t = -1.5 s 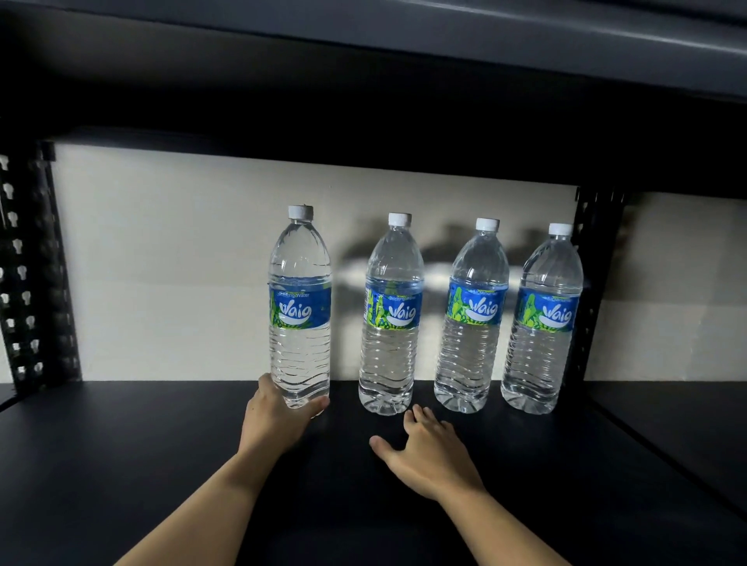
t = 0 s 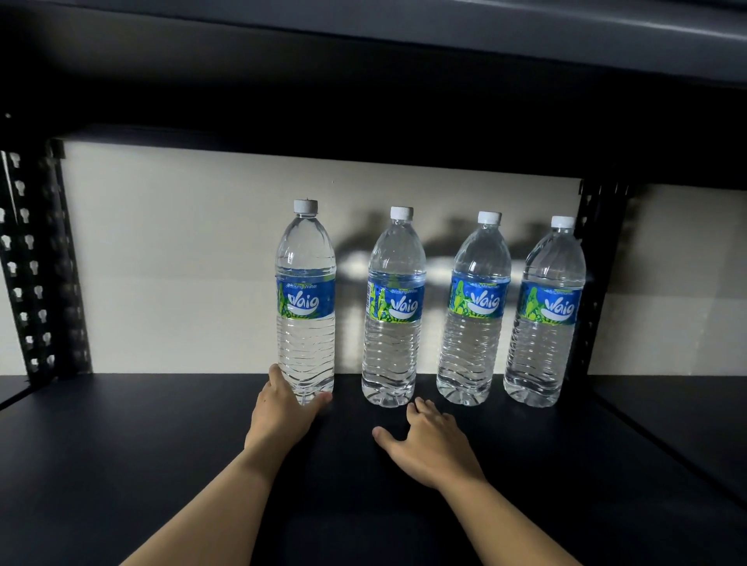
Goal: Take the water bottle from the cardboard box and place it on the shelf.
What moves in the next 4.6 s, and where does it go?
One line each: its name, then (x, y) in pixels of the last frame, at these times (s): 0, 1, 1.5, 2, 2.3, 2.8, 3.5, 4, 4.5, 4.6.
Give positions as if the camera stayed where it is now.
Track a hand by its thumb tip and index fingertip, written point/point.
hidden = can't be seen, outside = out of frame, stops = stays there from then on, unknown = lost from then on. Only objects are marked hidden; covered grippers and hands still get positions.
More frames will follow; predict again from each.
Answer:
left hand: (328, 392)/(286, 373) outside outside outside outside outside outside outside unknown
right hand: (377, 425)/(412, 394) outside outside outside outside outside outside outside unknown

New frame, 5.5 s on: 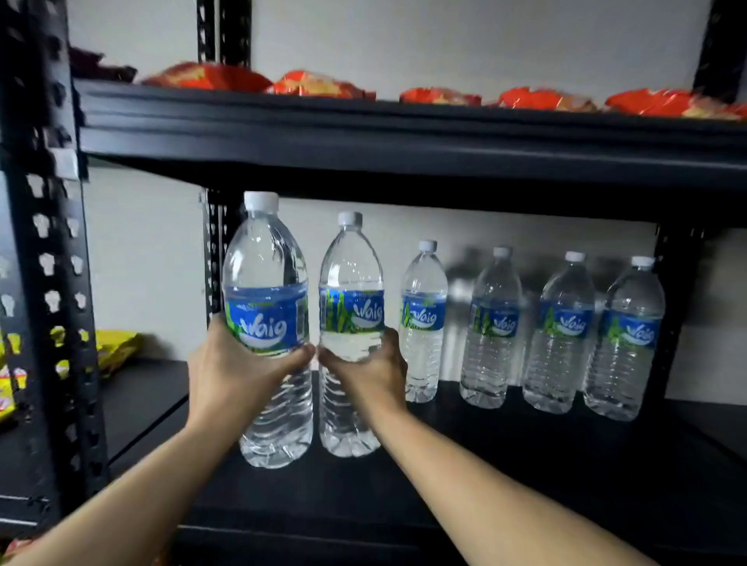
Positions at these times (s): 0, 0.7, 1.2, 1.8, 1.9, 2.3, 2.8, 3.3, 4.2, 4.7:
clear water bottle with blue label: (268, 333) (252, 320) (244, 312) (271, 320) (272, 318) (277, 315) (269, 316) stops
clear water bottle with blue label: (351, 335) (342, 322) (350, 318) stops
left hand: (313, 344)/(259, 325) (288, 339)/(240, 316) (285, 330)/(233, 310) (301, 333)/(257, 314) (301, 330)/(259, 311) (301, 325)/(265, 308) (291, 374)/(250, 359) (291, 368)/(251, 357) (287, 368)/(257, 360) (287, 371)/(256, 363)
right hand: (317, 345)/(370, 328) (313, 339)/(357, 323) (319, 345)/(367, 323) (336, 414)/(363, 396) (337, 414)/(363, 395) (337, 414)/(364, 391) (337, 415)/(363, 390) (337, 412)/(363, 388) (331, 386)/(362, 381) (331, 396)/(365, 390)

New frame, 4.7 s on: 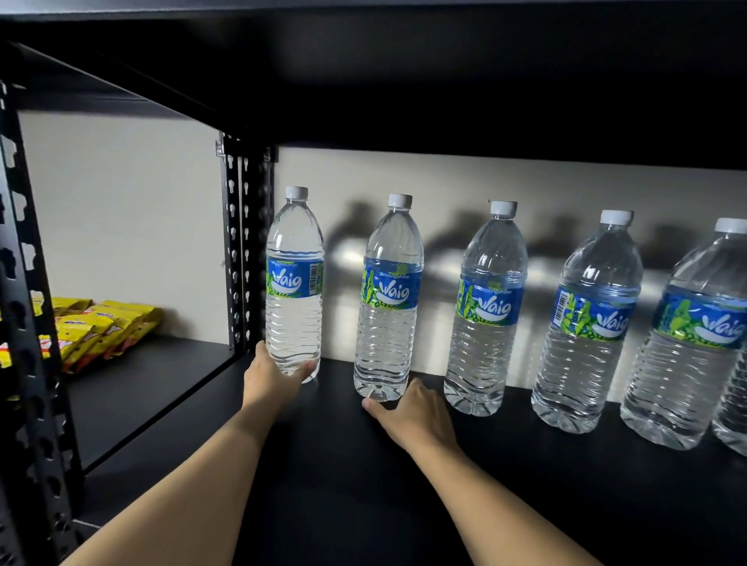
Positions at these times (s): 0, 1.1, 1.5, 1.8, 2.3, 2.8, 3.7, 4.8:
clear water bottle with blue label: (294, 288) (229, 417) (229, 417) (229, 417) (229, 417) (229, 417) (229, 417) hidden
left hand: (314, 362)/(278, 349) outside outside outside outside outside outside outside
right hand: (365, 396)/(408, 391) outside outside outside outside outside outside outside

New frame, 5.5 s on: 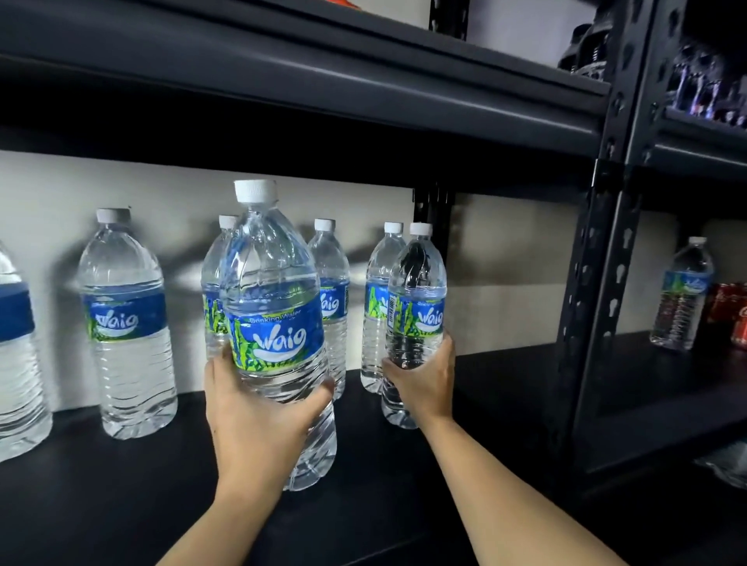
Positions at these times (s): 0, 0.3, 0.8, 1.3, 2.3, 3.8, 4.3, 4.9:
clear water bottle with blue label: (278, 338) (287, 335) (300, 342) (334, 328) (334, 329) (337, 327) (329, 346) (329, 346)
left hand: (332, 380)/(256, 336) (339, 379)/(267, 334) (351, 378)/(282, 335) (370, 362)/(311, 320) (364, 407)/(312, 373) (364, 427)/(320, 385) (326, 461)/(304, 429) unknown
right hand: (384, 360)/(427, 330) (381, 361)/(430, 326) (397, 424)/(424, 396) (405, 427)/(436, 398) (404, 428)/(433, 396) (407, 424)/(435, 400) (418, 443)/(422, 437) outside

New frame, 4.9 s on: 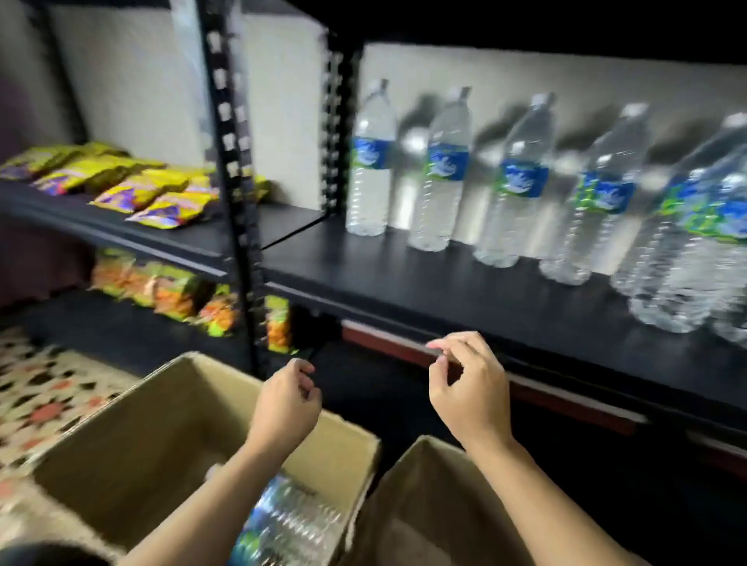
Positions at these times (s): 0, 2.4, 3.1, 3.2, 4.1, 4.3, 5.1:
clear water bottle with blue label: hidden outside (230, 356) (281, 318) (549, 208) (546, 189) (534, 187)
clear water bottle with blue label: hidden (261, 506) (327, 339) (381, 311) (623, 234) (625, 205) (617, 226)
left hand: (312, 388)/(313, 371) (219, 551)/outside (295, 373)/(223, 353) (342, 347)/(272, 312) (609, 233)/(523, 195) (599, 214)/(522, 182) (577, 218)/(513, 177)
right hand: (440, 357)/(426, 348) (250, 534)/(270, 482) (294, 374)/(342, 327) (334, 348)/(389, 298) (585, 232)/(652, 208) (584, 208)/(654, 189) (577, 233)/(645, 212)

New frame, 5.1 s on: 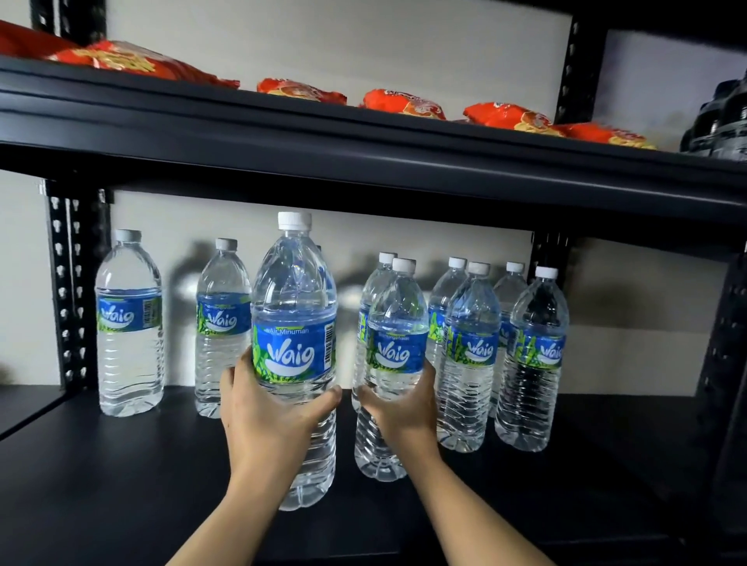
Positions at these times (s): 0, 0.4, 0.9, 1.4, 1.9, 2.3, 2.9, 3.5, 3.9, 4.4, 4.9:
clear water bottle with blue label: (294, 359) (281, 359) (277, 361) (286, 363) (301, 365) (304, 352) (302, 361) (305, 349) stops
clear water bottle with blue label: (393, 368) (390, 358) (392, 355) stops
left hand: (342, 389)/(272, 349) (323, 390)/(259, 348) (320, 390)/(253, 350) (325, 394)/(262, 350) (338, 395)/(277, 349) (335, 378)/(281, 338) (329, 445)/(281, 412) (328, 424)/(286, 398) (326, 422)/(286, 399) (333, 449)/(267, 394) outside/(193, 543)
right hand: (359, 386)/(409, 356) (359, 381)/(405, 346) (362, 380)/(406, 345) (359, 386)/(396, 359) (364, 457)/(388, 432) (371, 462)/(411, 432) (369, 463)/(410, 427) (369, 462)/(409, 427) (368, 461)/(409, 426) (372, 454)/(408, 428) (356, 477)/(369, 498)

